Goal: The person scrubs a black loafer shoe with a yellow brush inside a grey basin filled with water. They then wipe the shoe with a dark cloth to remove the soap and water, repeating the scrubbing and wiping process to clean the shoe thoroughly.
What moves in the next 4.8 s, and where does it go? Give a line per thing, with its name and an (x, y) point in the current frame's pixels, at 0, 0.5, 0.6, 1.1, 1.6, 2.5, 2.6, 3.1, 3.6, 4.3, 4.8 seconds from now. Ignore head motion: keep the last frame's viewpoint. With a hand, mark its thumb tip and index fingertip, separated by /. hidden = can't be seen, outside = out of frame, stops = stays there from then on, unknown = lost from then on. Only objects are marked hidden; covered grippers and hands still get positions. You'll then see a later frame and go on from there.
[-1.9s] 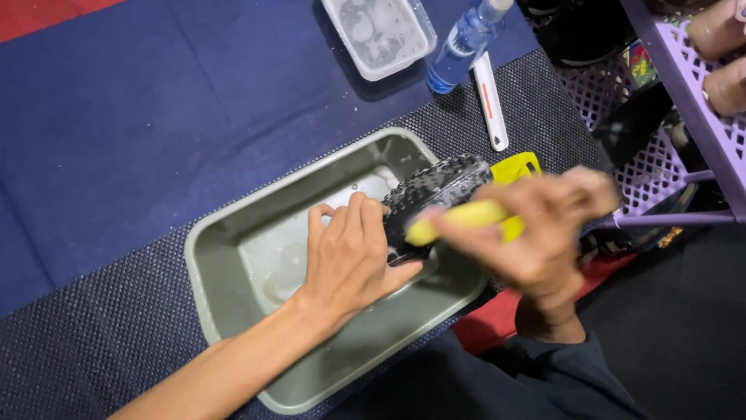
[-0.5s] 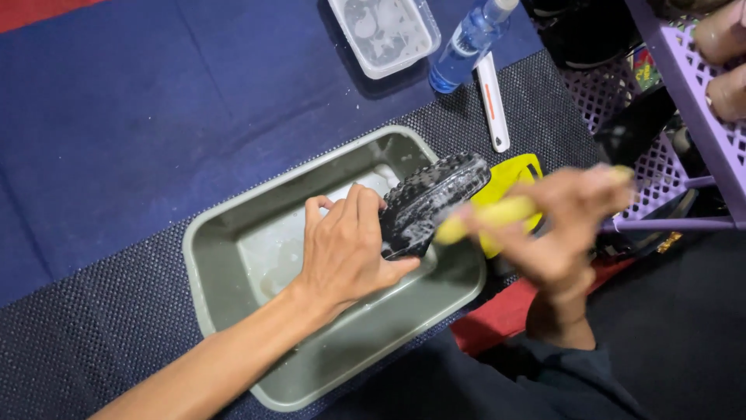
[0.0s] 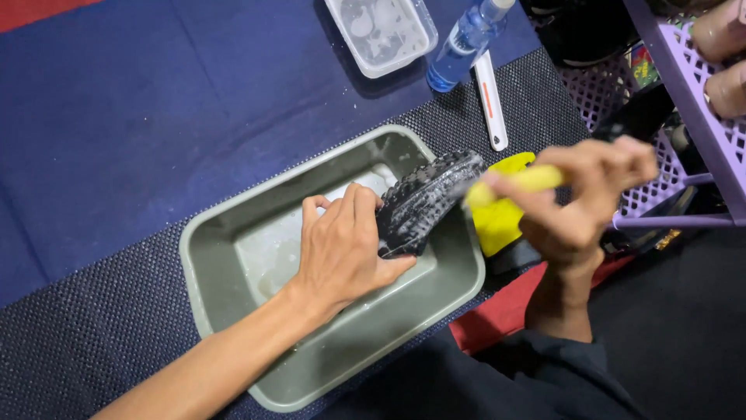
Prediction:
black loafer shoe: (387, 222) (389, 221) (387, 220) (385, 224) (372, 210) (379, 196) (386, 191) stops
yellow brush: hidden hidden hidden (556, 146) (487, 148) (489, 127) stops
dark grey and yellow cloth: (501, 216) (501, 216) (501, 216) (501, 216) (501, 216) (539, 212) (551, 209) (540, 205) (559, 228) (598, 223) (656, 234)
left hand: (416, 258)/(370, 215) (411, 256)/(368, 215) (411, 258)/(369, 214) (396, 245)/(371, 201) (364, 211)/(361, 177) (340, 215)/(351, 169) (426, 228)/(426, 206) (514, 233)/(507, 206) (477, 219)/(475, 191) (584, 227)/(575, 138) (641, 241)/(574, 195)
right hand: (498, 176)/(491, 165) (520, 166)/(510, 151) (527, 160)/(506, 147) (506, 154)/(501, 135) (469, 146)/(470, 119) (594, 217)/(598, 222) (603, 222)/(598, 218) (523, 233)/(561, 170) (612, 238)/(596, 206) (682, 241)/(677, 236) unknown

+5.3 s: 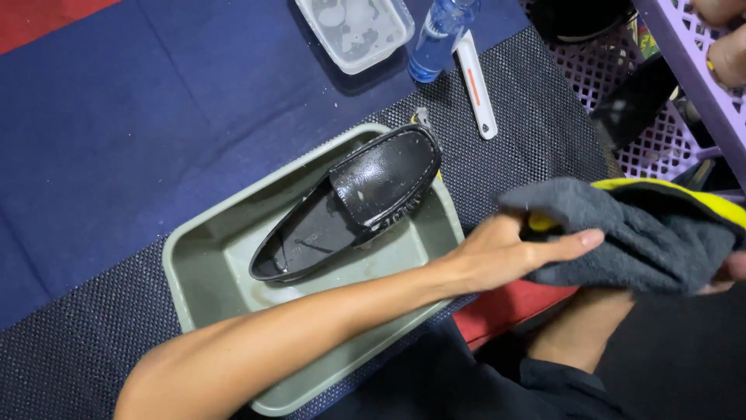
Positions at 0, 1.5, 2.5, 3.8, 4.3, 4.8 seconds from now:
black loafer shoe: (346, 205) (346, 205) (346, 204) (339, 205) (344, 212) (346, 226)
dark grey and yellow cloth: (629, 233) (614, 218) (567, 182) (458, 176) (486, 153) (400, 196)
left hand: (616, 239)/(582, 220) (559, 158)/(522, 156) (366, 252)/(358, 235) (375, 247)/(357, 250) (343, 219)/(299, 209) (335, 199)/(323, 206)
right hand: outside (739, 215)/outside (536, 197)/(622, 202) (481, 228)/(464, 144) (485, 157)/(520, 118) (394, 265)/(397, 241)

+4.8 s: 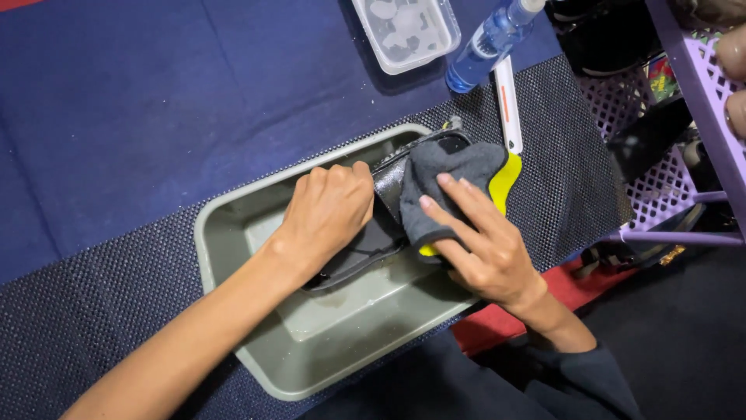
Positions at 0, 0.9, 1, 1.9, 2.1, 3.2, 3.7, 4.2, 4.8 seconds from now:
black loafer shoe: (379, 216) (388, 218) (387, 212) (388, 227) (388, 224) (389, 229) (387, 230) (386, 230) (373, 223)
dark grey and yellow cloth: (452, 189) (502, 172) (458, 187) (448, 190) (443, 193) (479, 197) (466, 190) (423, 211) (447, 235)
left hand: (364, 190)/(351, 196) (373, 202)/(371, 185) (369, 202)/(370, 181) (385, 217)/(376, 200) (387, 218)/(380, 199) (374, 211)/(366, 197) (376, 216)/(367, 198) (377, 216)/(370, 197) (358, 192)/(350, 191)
right hand: (432, 256)/(429, 236) (504, 172)/(512, 167) (447, 214)/(451, 221) (458, 192)/(470, 195) (450, 240)/(450, 212) (483, 215)/(477, 193) (466, 208)/(468, 190) (417, 250)/(417, 209) (453, 268)/(449, 245)

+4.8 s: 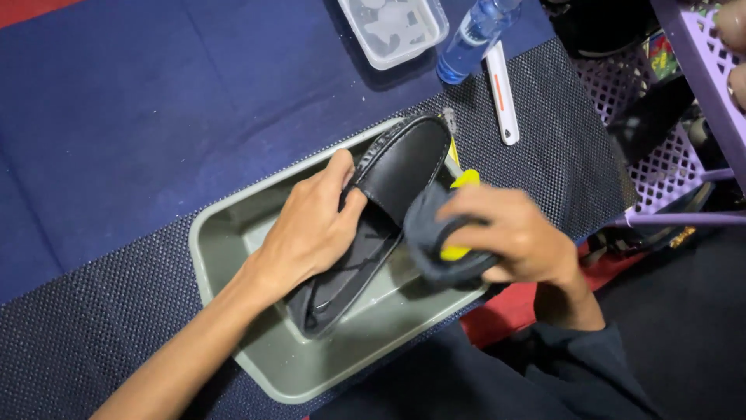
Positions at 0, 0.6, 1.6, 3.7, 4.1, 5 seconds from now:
black loafer shoe: (371, 224) (372, 222) (376, 218) (370, 226) (374, 231) (400, 209)
dark grey and yellow cloth: (445, 233) (438, 236) (463, 182) (484, 224) (495, 157) (522, 171)
left hand: (354, 194)/(347, 192) (357, 194)/(352, 190) (354, 189)/(352, 187) (390, 194)/(403, 190) (389, 201)/(404, 197) (370, 219)/(385, 177)
right hand: (452, 267)/(448, 244) (431, 294)/(417, 259) (450, 201)/(468, 184) (536, 194)/(524, 193) (482, 152)/(489, 164) (505, 165)/(503, 168)

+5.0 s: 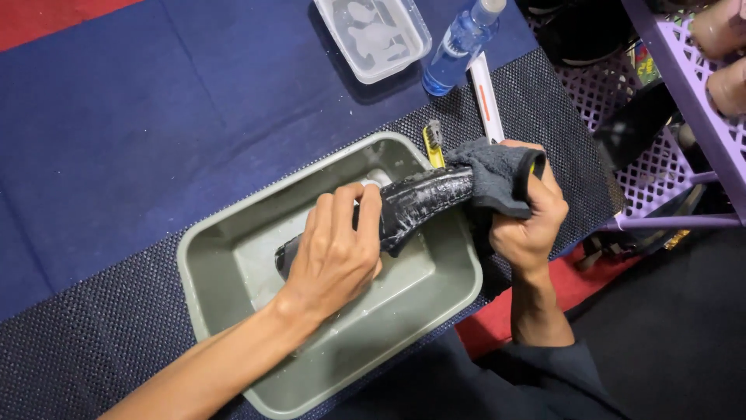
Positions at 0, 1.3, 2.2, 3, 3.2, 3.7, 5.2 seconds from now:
black loafer shoe: (382, 219) (371, 226) (365, 228) (365, 230) (364, 224) (365, 224) (363, 219)
dark grey and yellow cloth: (501, 177) (431, 232) (439, 217) (433, 244) (416, 259) (410, 276) (521, 191)
left hand: (353, 230)/(366, 188) (361, 253)/(350, 204) (341, 247)/(334, 233) (338, 251)/(332, 240) (343, 252)/(333, 240) (340, 254)/(335, 242) (331, 247)/(329, 230)
right hand: (484, 172)/(482, 175) (429, 249)/(431, 219) (435, 238)/(426, 234) (397, 284)/(387, 278) (405, 299)/(390, 291) (420, 321)/(387, 301) (490, 182)/(498, 184)

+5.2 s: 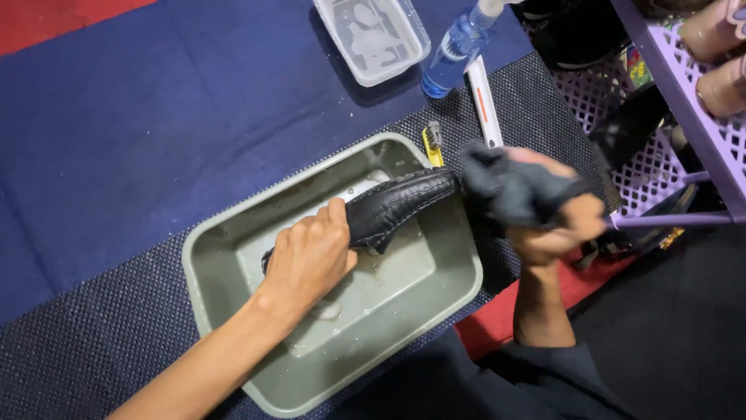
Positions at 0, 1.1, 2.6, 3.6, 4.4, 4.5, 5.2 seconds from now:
black loafer shoe: (364, 219) (361, 234) (373, 239) (363, 240) (358, 235) stops
yellow brush: (435, 149) (435, 149) (522, 164) (376, 51) (478, 123) (487, 152) (437, 239)
left hand: (332, 247)/(330, 231) (360, 202)/(375, 205) (351, 214)/(359, 205) (344, 258)/(338, 255) (353, 280)/(346, 284) (343, 278)/(336, 282) (315, 281)/(345, 261)
right hand: (488, 182)/(496, 184) (457, 207)/(468, 160) (527, 171)/(519, 148) (405, 48)/(402, 43) (490, 130)/(495, 107) (504, 158)/(505, 141) (465, 239)/(447, 237)

